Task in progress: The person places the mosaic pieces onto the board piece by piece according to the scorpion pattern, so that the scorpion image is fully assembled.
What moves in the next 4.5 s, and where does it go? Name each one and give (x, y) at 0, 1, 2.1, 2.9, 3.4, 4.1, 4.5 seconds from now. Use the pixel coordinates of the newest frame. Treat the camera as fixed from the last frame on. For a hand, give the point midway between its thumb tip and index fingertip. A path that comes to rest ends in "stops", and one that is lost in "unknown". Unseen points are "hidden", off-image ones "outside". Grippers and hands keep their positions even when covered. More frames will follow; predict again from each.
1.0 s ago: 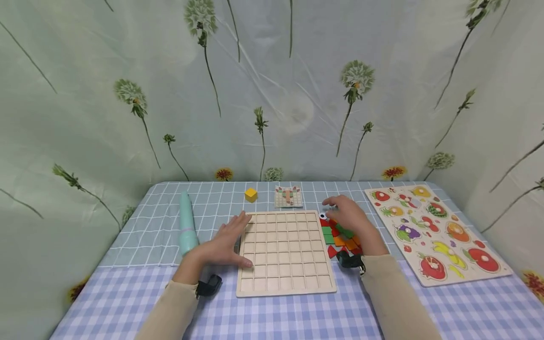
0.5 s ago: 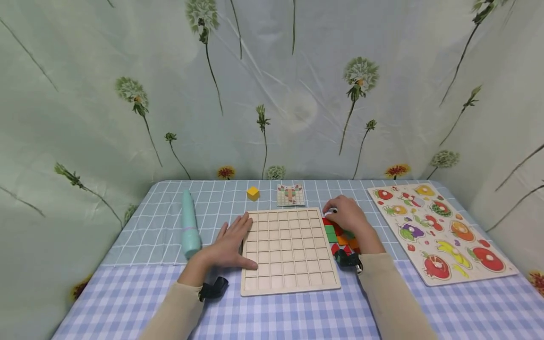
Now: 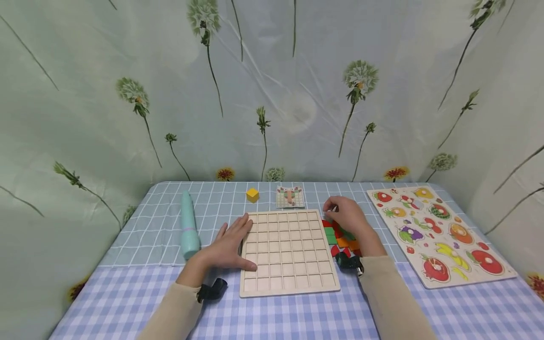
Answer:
white eye tile: hidden (299, 210) (274, 213) stops
right hand: (324, 213) (294, 210) (270, 212) (271, 217) (272, 216) (321, 202) (332, 212)

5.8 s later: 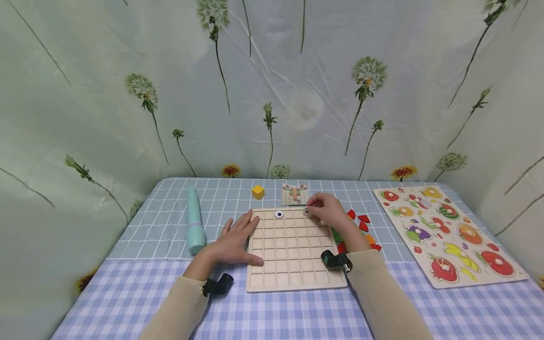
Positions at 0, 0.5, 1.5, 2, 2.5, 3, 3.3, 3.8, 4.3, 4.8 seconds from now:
orange square tile: (345, 218) (345, 218) (345, 218) (345, 218) (345, 218) (345, 218) (345, 218) (347, 216) (341, 209) (325, 205)
right hand: (305, 208) (298, 209) (296, 212) (302, 212) (330, 205) (335, 214) (339, 218) (343, 218) (340, 209) (322, 206)

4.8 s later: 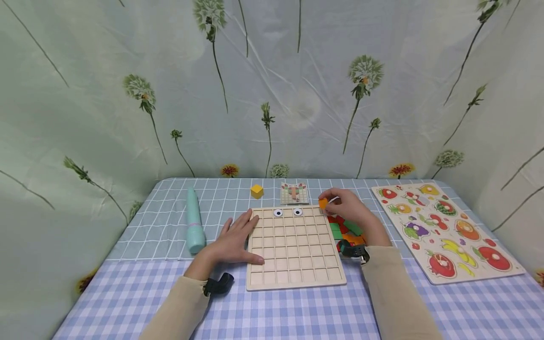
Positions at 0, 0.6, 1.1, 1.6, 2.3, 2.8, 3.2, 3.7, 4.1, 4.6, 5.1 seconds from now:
orange square tile: (323, 203) (304, 210) (291, 219) stops
red quarter-circle tile: (350, 211) (350, 211) (350, 211) (350, 211) (350, 211) (350, 210) (350, 210) (350, 209) (340, 203) (327, 200) (316, 208)
right hand: (320, 205) (302, 212) (290, 220) (288, 222) (296, 212) (330, 202) (345, 207) (346, 211) (336, 202) (325, 201) (314, 207)

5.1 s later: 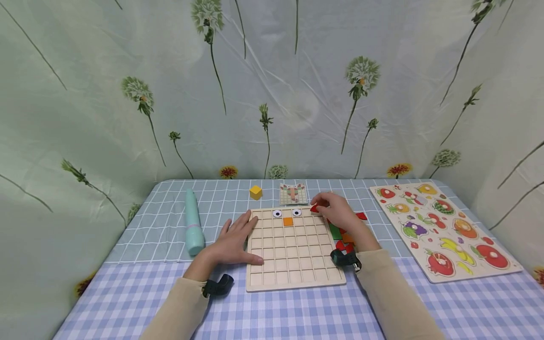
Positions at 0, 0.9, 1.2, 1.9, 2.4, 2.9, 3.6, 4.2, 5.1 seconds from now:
right hand: (312, 207) (306, 212) (306, 212) (312, 207) (334, 204) (346, 217) (357, 219) (356, 215) (351, 208)

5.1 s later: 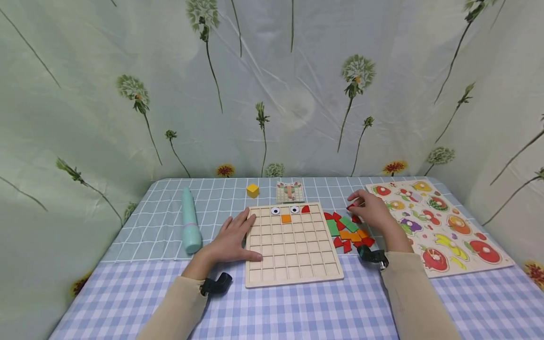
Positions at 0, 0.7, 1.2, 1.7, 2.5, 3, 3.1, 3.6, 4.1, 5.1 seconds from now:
red quarter-circle tile: (350, 207) (322, 213) (318, 215) stops
green square tile: (346, 221) (346, 221) (346, 221) (346, 221) (346, 221) (346, 221) (346, 221) (345, 220) (343, 216) (329, 207)
right hand: (347, 206) (320, 209) (316, 214) (313, 216) (323, 213) (337, 215) (339, 217) (343, 221) (341, 214) (327, 209)

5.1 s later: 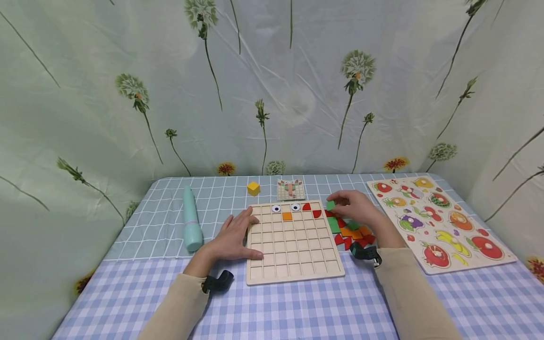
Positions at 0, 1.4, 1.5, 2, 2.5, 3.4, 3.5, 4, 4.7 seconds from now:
green square tile: (330, 205) (308, 213) stops
small red mosaic tile: hidden hidden hidden hidden hidden (337, 214) (338, 215) (337, 214) (325, 206)
right hand: (328, 206) (306, 214) (306, 214) (322, 209) (327, 213) (335, 215) (335, 215) (336, 216) (324, 207)

